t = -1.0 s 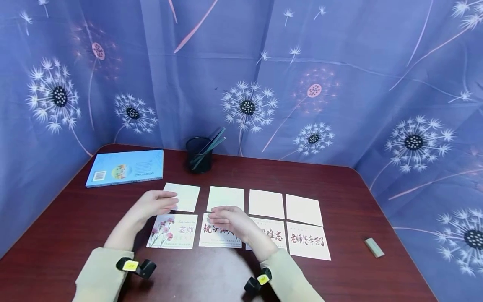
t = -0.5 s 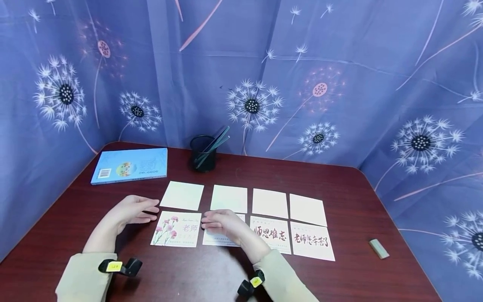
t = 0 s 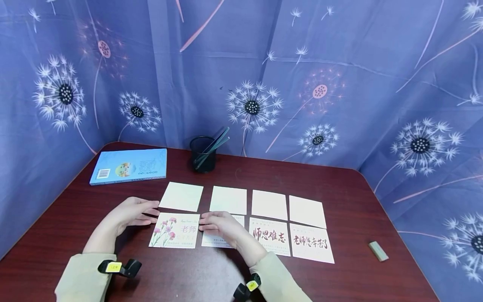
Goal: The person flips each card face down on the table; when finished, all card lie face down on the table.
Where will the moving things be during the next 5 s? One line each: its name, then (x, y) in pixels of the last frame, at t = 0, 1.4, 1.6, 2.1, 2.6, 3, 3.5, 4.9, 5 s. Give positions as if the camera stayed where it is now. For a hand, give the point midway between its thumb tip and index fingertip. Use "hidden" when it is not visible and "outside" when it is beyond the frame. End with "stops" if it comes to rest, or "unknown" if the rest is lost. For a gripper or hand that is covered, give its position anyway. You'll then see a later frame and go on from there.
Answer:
pink carnation greeting card: (174, 230) (173, 230) (176, 227) (173, 228) (170, 226) (170, 222) (165, 219) (172, 228) (172, 228)
left hand: (158, 205) (159, 204) (162, 201) (181, 210) (186, 209) (179, 204) (158, 204) (158, 218) (159, 217)
right hand: (205, 219) (195, 223) (196, 219) (193, 214) (187, 206) (184, 205) (197, 205) (225, 208) (225, 208)

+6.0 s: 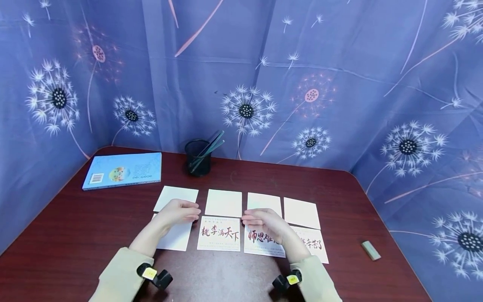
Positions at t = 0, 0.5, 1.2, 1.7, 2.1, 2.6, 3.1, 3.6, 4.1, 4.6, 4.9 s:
left hand: (201, 210) (202, 212) (204, 214) (204, 215) (205, 215) (205, 215) (222, 218) (235, 219) (235, 210) (218, 208) (210, 213)
right hand: (249, 214) (248, 217) (247, 217) (247, 216) (244, 218) (238, 223) (238, 218) (239, 213) (236, 203) (237, 204) (246, 204)

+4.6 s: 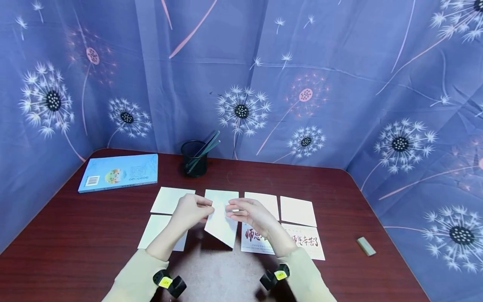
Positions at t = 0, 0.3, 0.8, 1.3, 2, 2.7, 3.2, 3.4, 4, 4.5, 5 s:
left hand: (215, 207) (207, 213) (201, 220) (202, 224) (217, 214) (250, 218) (251, 221) stops
right hand: (234, 203) (243, 203) (255, 206) (256, 207) (261, 207) (285, 215) (287, 219) (286, 219) (286, 218) (280, 220) (277, 220)

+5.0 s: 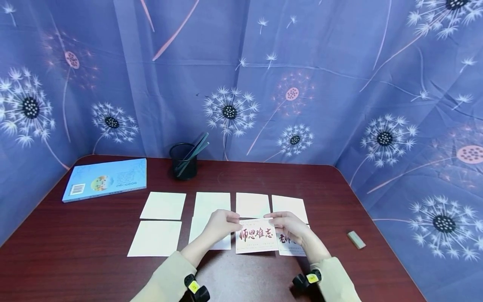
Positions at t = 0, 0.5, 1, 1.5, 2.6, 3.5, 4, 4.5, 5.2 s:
calligraphy card reading 师恩难忘: (256, 236) (257, 234) (258, 231) (259, 227) (252, 227) (255, 233) stops
left hand: (244, 223) (263, 228) (266, 225) (264, 215) (243, 215) (240, 227) (240, 229) (239, 229) (261, 224)
right hand: (269, 219) (270, 217) (271, 210) (263, 208) (262, 210) (274, 208) (274, 208) (273, 208) (292, 210)

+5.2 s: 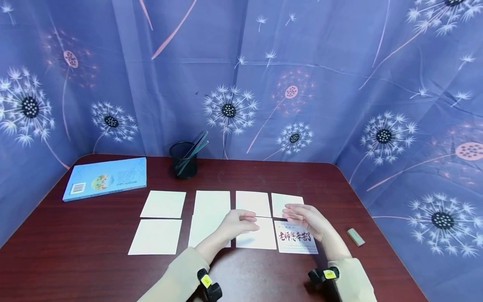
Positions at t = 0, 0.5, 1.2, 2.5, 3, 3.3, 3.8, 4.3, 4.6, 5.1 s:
left hand: (260, 222) (281, 223) (286, 227) (286, 228) (291, 231) (293, 231) (297, 225) (298, 221) (296, 219) (289, 217)
right hand: (291, 208) (312, 212) (317, 220) (309, 225) (312, 222) (312, 218) (309, 211) (304, 210) stops

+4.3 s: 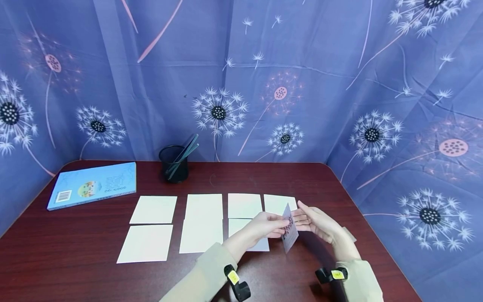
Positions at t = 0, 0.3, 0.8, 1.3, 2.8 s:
left hand: (290, 222) (288, 219) (281, 218) (276, 224) (275, 232)

